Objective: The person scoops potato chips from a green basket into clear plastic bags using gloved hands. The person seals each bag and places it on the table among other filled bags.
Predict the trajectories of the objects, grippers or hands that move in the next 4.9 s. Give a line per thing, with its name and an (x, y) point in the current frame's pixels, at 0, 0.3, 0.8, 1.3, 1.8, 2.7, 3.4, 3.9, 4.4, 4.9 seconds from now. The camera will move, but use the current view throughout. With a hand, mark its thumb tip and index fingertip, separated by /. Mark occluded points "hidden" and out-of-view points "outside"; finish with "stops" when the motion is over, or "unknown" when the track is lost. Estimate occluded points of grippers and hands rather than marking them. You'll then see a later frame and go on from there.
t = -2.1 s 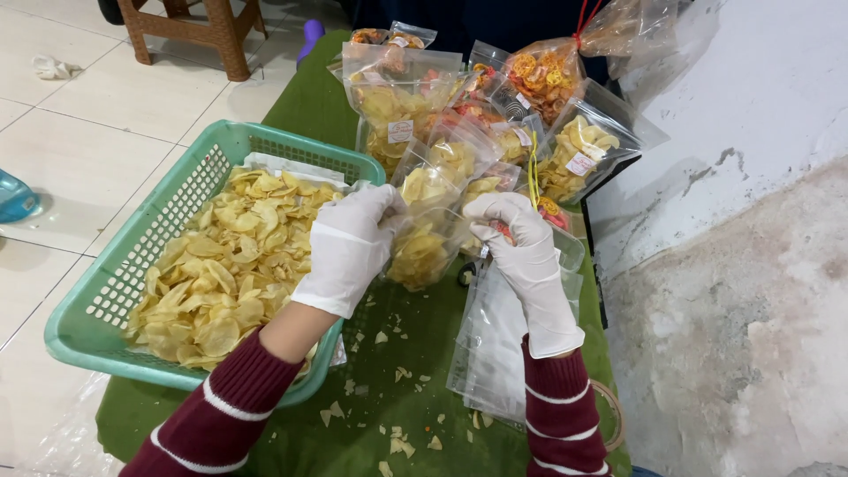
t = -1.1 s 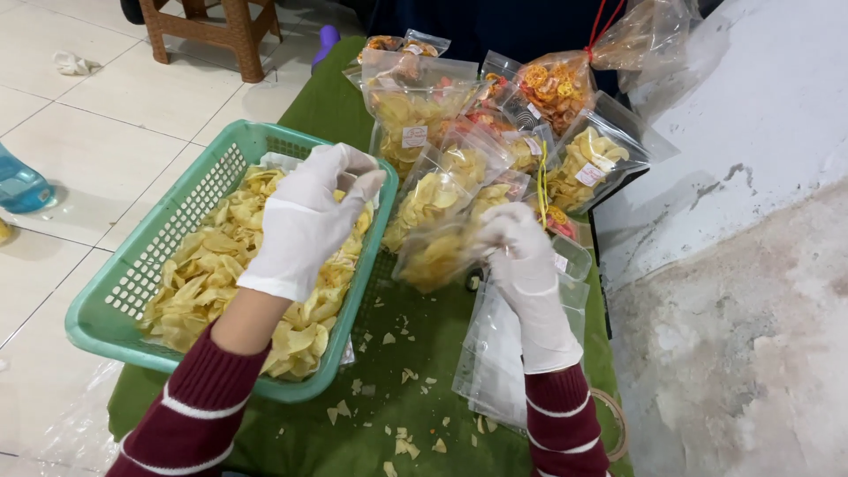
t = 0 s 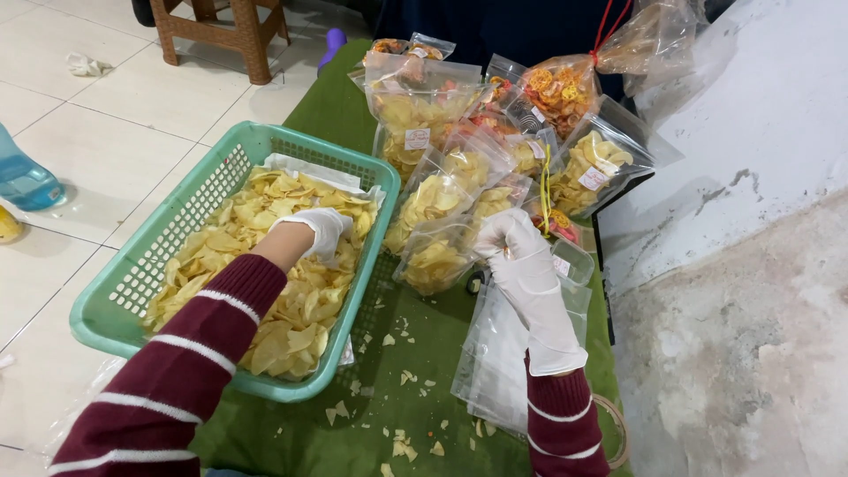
clear plastic bag partly filled with chips: (437, 258) (436, 259) (437, 259) (445, 259) (454, 263) (459, 265) (454, 263) (455, 262) (470, 273) (458, 249)
handful of potato chips: (339, 238) (342, 237) (390, 165) (493, 195) (498, 197) (491, 217) (477, 221) hidden hidden hidden
left hand: (326, 267)/(344, 237) (337, 261)/(347, 240) (392, 181)/(395, 152) (496, 205)/(504, 177) (496, 206)/(503, 183) (501, 240)/(482, 204) (472, 232)/(466, 213) (477, 224)/(468, 201) (517, 185)/(523, 153) (466, 177)/(436, 139)
right hand: (474, 243)/(482, 245) (474, 243)/(481, 245) (476, 243)/(481, 243) (480, 229)/(485, 225) (474, 234)/(483, 227) (475, 229)/(477, 219) (490, 229)/(481, 224) (494, 227)/(486, 225) (494, 232)/(494, 224) (479, 237)/(486, 213)

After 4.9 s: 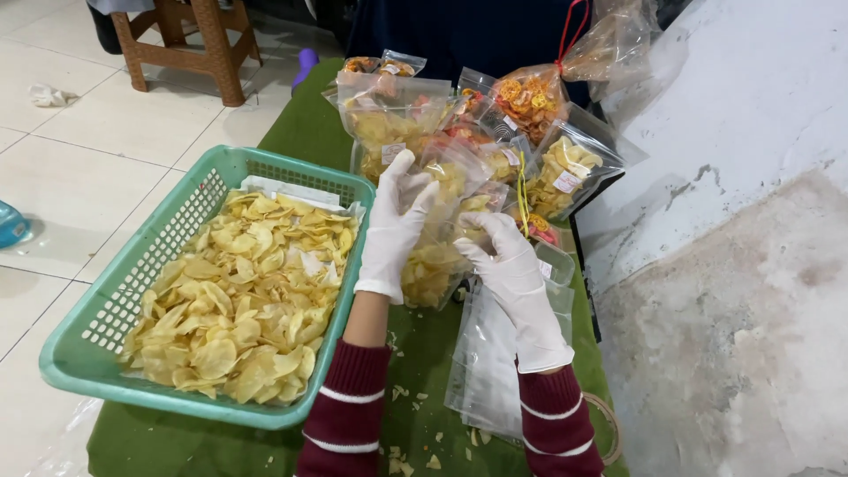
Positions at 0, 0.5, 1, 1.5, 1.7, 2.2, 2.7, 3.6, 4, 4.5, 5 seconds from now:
clear plastic bag partly filled with chips: (436, 258) (439, 248) (433, 252) (441, 240) (442, 236) (439, 241) (437, 247) (430, 247) (441, 252) (434, 251) (433, 249)
handful of potato chips: hidden hidden hidden hidden (290, 286) (295, 281) (404, 187) (454, 194) (454, 200) hidden hidden
left hand: (438, 188)/(407, 153) (432, 189)/(439, 196) (429, 208)/(430, 206) (420, 215)/(419, 211) (405, 217)/(405, 213) (415, 214)/(415, 209) (419, 211)/(422, 207) (414, 206)/(422, 207) (409, 199)/(414, 194) (407, 206)/(413, 203) (401, 200)/(411, 202)
right hand: (456, 246)/(461, 222) (480, 220)/(489, 211) (415, 236)/(434, 211) (314, 296)/(270, 273) (296, 309)/(280, 278) (300, 290)/(289, 280) (394, 197)/(388, 176) (460, 193)/(458, 176) (463, 193)/(459, 186) (448, 210)/(447, 194) (443, 208)/(443, 198)

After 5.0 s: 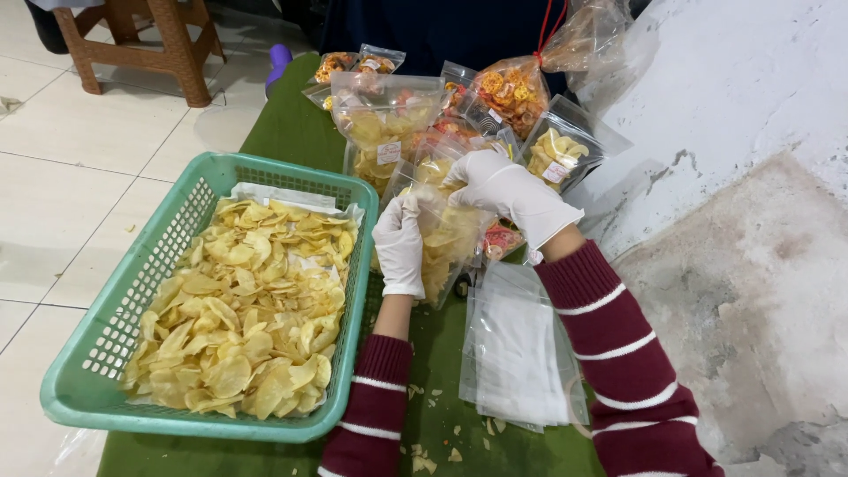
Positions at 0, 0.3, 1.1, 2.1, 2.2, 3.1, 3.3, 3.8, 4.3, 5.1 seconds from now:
clear plastic bag partly filled with chips: (445, 244) (445, 245) (442, 243) (451, 239) (453, 240) (454, 250) (449, 249) (449, 250) (457, 250) (464, 252)
left hand: (413, 198)/(423, 198) (413, 198)/(422, 201) (415, 192)/(424, 197) (442, 200)/(439, 188) (440, 200)/(439, 192) (467, 209)/(455, 195) (453, 208)/(452, 201) (438, 199)/(452, 189) (433, 204)/(444, 195) (489, 228)/(472, 197)
right hand: (451, 203)/(450, 193) (450, 199)/(448, 188) (453, 204)/(445, 196) (479, 224)/(508, 187) (482, 218)/(520, 181) (480, 213)/(486, 216) (473, 221)/(478, 211) (475, 216)/(481, 209) (486, 216)/(495, 211) (501, 211)/(510, 212)

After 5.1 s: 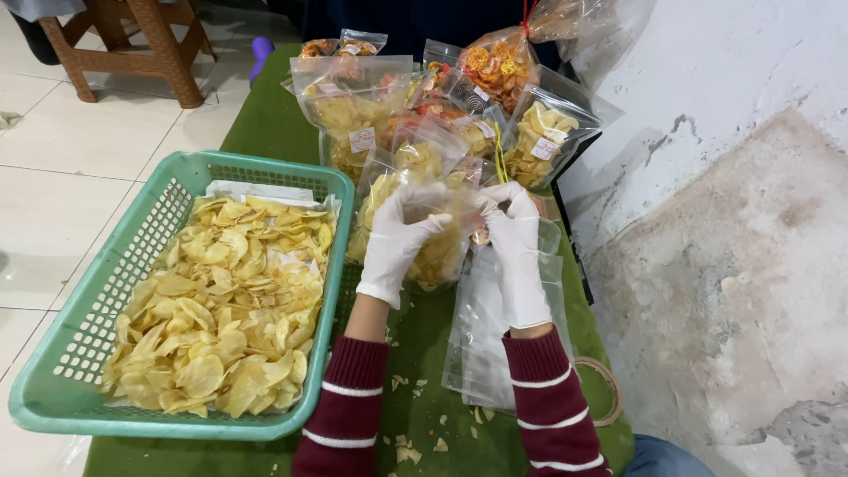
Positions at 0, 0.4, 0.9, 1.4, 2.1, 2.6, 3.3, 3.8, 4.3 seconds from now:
clear plastic bag partly filled with chips: (436, 238) (424, 239) (417, 234) (422, 239) (431, 224) (436, 229) (428, 239) (418, 242) (414, 238)
left hand: (456, 212)/(438, 180) (429, 197)/(422, 189) (398, 183)/(396, 179) (411, 182)/(409, 175) (416, 203)/(413, 205) (417, 204)/(412, 207) (430, 201)/(408, 165) (349, 175)/(387, 159) (342, 178)/(381, 165)
right hand: (475, 193)/(485, 193) (435, 214)/(446, 189) (440, 222)/(447, 203) (438, 224)/(447, 216) (462, 212)/(476, 205) (457, 212)/(472, 209) (447, 229)/(457, 212) (445, 222)/(453, 202) (450, 224)/(455, 216)

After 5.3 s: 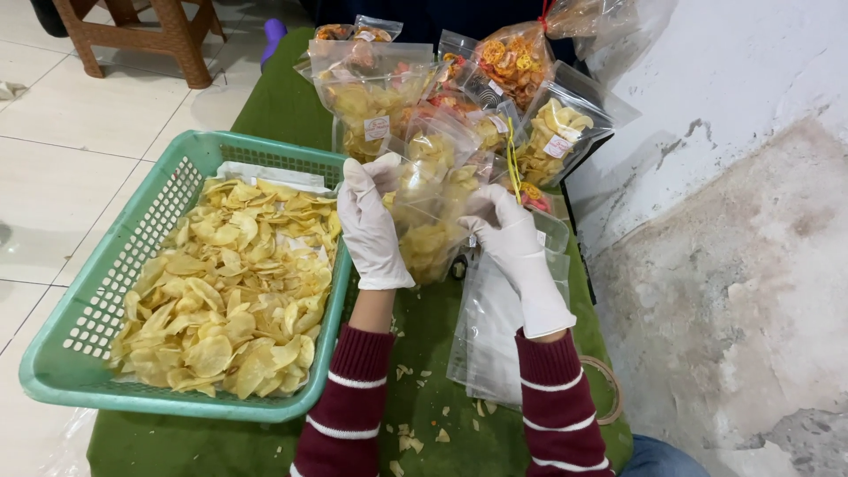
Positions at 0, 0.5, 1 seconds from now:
clear plastic bag partly filled with chips: (427, 233) (425, 230) (409, 230)
left hand: (347, 162)/(391, 156) (350, 161)/(395, 155) (381, 181)/(395, 168)
right hand: (458, 213)/(466, 203) (473, 201)/(483, 185) (396, 230)/(406, 209)

